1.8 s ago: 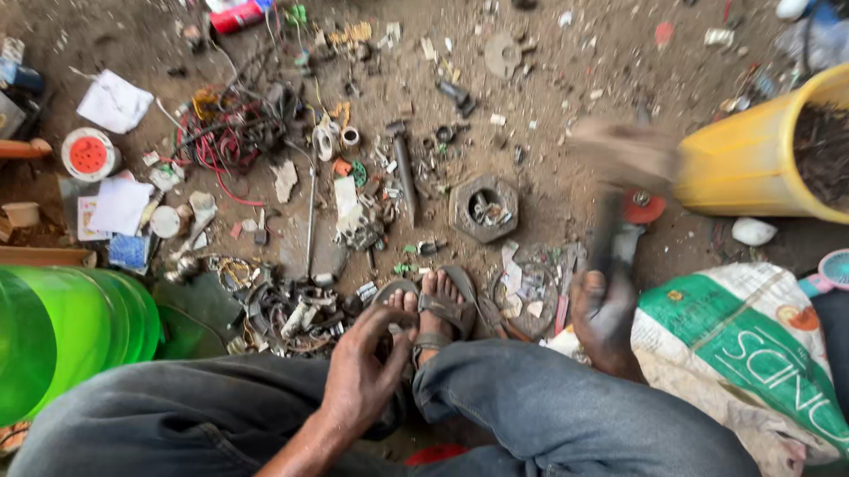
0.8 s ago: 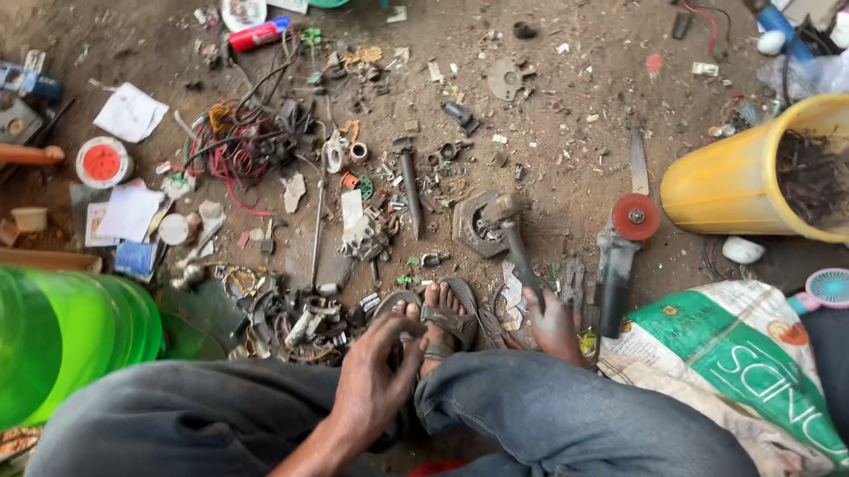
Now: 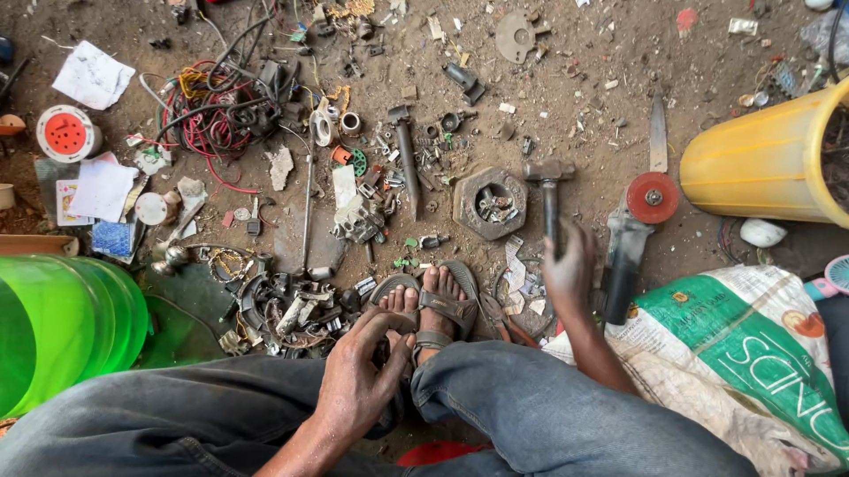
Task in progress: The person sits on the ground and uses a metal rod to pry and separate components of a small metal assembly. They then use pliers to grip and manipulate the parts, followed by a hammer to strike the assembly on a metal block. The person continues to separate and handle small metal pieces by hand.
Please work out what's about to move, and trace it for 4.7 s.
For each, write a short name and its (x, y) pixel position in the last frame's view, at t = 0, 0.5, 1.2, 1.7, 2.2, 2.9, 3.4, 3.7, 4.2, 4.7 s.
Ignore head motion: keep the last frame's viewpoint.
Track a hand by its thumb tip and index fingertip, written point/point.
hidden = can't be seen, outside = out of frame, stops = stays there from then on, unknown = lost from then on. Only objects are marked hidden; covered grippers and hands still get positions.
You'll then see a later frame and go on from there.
small brass contact piece: hidden (501, 204) (543, 374) (532, 378) (522, 349) (515, 352) (515, 364) (505, 350) (509, 363) (522, 362)
small metal terminal assembly: (496, 205) (496, 205) (496, 205) (496, 205) (496, 205) (496, 205) (496, 205) (496, 205) (492, 206) (484, 219)
left hand: (411, 344)/(407, 330) (410, 342)/(405, 330) (551, 405)/(538, 363) (531, 408)/(530, 387) (513, 373)/(503, 348) (513, 372)/(504, 352) (500, 369)/(506, 339) (491, 356)/(498, 327) (506, 372)/(512, 349) (514, 373)/(521, 352)
right hand: (541, 232)/(556, 214) (507, 201)/(509, 190) (570, 379)/(558, 360) (548, 379)/(542, 370) (545, 372)/(532, 321) (527, 364)/(530, 338) (526, 366)/(536, 338) (521, 356)/(529, 326) (491, 218)/(495, 183) (465, 229)/(462, 201)

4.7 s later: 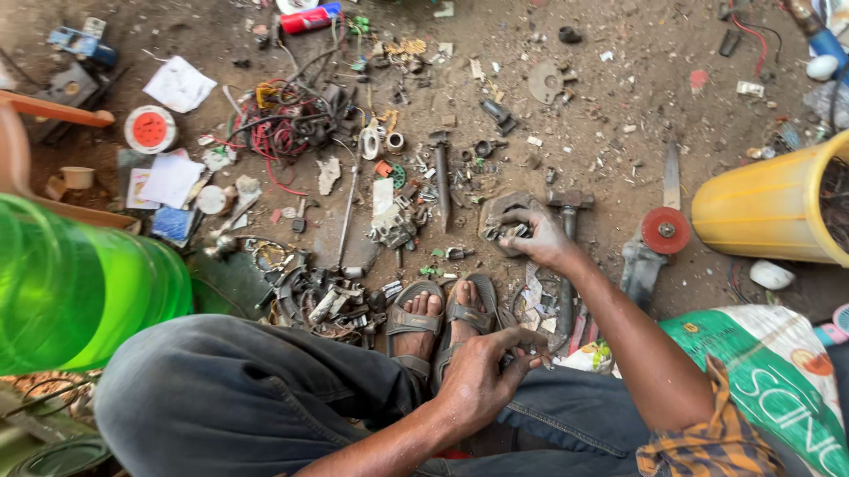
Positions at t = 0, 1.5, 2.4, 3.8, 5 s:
small metal terminal assembly: (511, 232) (526, 338) (523, 335) (525, 336) (531, 349)
left hand: (534, 364)/(541, 346) (520, 358)/(522, 328) (519, 346)/(520, 333) (520, 344)/(521, 327) (524, 364)/(520, 337)
right hand: (492, 240)/(490, 216) (531, 351)/(526, 347) (532, 344)/(533, 336) (537, 350)/(533, 340) (540, 365)/(534, 347)

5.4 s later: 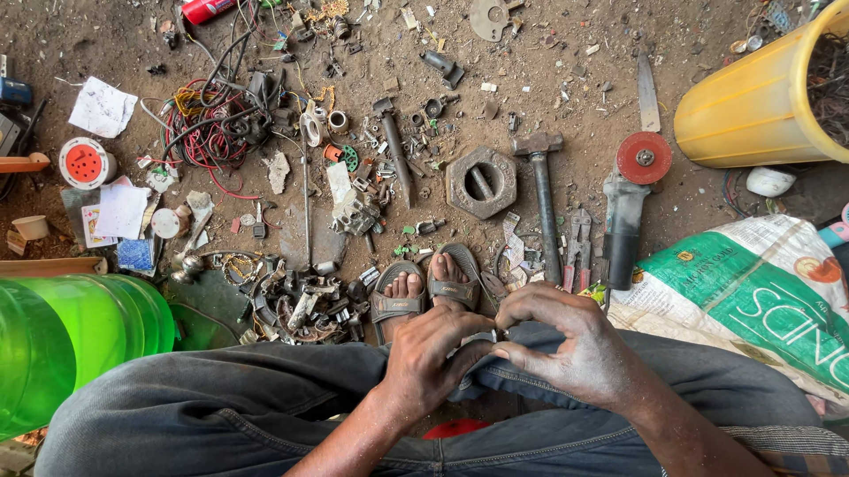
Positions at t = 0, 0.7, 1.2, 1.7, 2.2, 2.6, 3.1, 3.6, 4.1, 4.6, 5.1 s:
small metal terminal assembly: (495, 334) (496, 336) (493, 326) (491, 325) (492, 315) (480, 320) (484, 314) (484, 313) (484, 313) (484, 319) (508, 282)
left hand: (493, 352)/(486, 325) (491, 360)/(488, 333) (492, 347)/(485, 322) (486, 328)/(491, 307) (480, 324)/(488, 300) (470, 312)/(469, 328) (475, 322)/(481, 313) (490, 330)/(490, 298) (492, 327)/(491, 305) (478, 346)/(474, 336) (496, 343)/(493, 328)
right hand: (500, 354)/(506, 324) (503, 347)/(498, 321) (506, 333)/(496, 310) (504, 330)/(499, 308) (501, 331)/(503, 314) (497, 326)/(494, 316) (498, 319)/(493, 313) (503, 323)/(500, 313) (503, 322)/(503, 313) (516, 322)/(504, 307) (522, 296)/(516, 284)

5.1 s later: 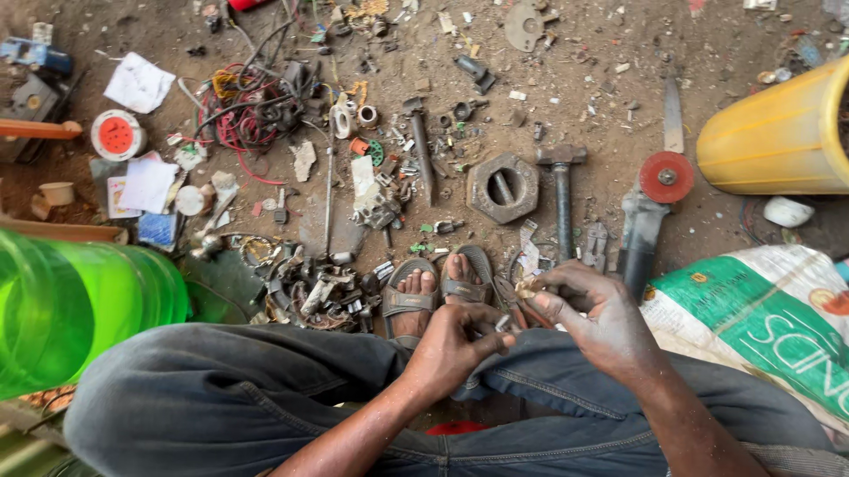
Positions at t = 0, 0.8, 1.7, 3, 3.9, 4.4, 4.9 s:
metal hammer: (564, 199) (564, 199) (564, 199) (564, 199) (564, 199) (561, 195) (530, 234)
small silver metal clip: (504, 322) (495, 307) (505, 307) (576, 228) (492, 200) stops
left hand: (511, 343)/(508, 329) (502, 328)/(496, 310) (506, 327)/(513, 319) (421, 284)/(468, 300) (409, 283)/(437, 283) (418, 285)/(448, 290) (414, 279)/(443, 285)
right hand: (540, 299)/(534, 288) (529, 317)/(528, 280) (515, 318)/(512, 307) (591, 235)/(583, 223) (490, 206)/(493, 188) (547, 227)/(572, 209) (541, 272)/(549, 241)

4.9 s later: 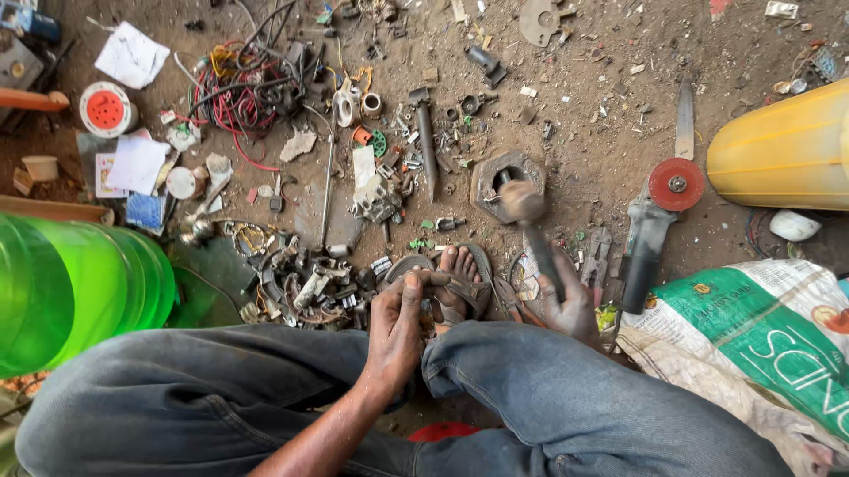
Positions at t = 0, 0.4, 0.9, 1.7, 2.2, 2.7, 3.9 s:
metal hammer: (535, 236) (520, 221) (511, 224) (565, 226) (524, 218) (516, 226) (562, 258)
left hand: (414, 278)/(444, 285) (397, 268)/(428, 275) (393, 268)/(425, 274) (389, 275)/(422, 282) (389, 269)/(419, 275) (367, 264)/(401, 270) (408, 330)/(414, 338)
right hand: (543, 275)/(554, 244) (524, 265)/(536, 231) (519, 259)/(527, 227) (565, 274)/(575, 243) (533, 259)/(540, 231) (525, 260)/(530, 237) (674, 83)/(672, 76)

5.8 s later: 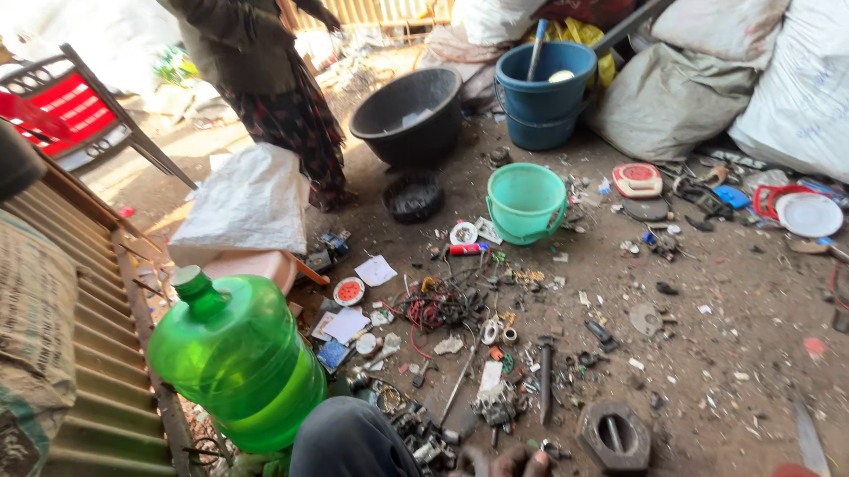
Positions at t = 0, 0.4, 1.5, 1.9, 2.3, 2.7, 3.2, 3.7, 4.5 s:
metal hammer: outside outside outside outside outside outside outside outside (630, 476)
small silver metal clip: hidden hidden outside outside outside (611, 449) hidden hidden hidden
left hand: (541, 449)/(546, 460) (560, 476)/(559, 474) outside outside outside outside outside outside outside/(538, 476)
right hand: (438, 476)/(439, 463) outside/(581, 457) outside outside outside (600, 446)/(604, 437) outside/(667, 475) outside outside

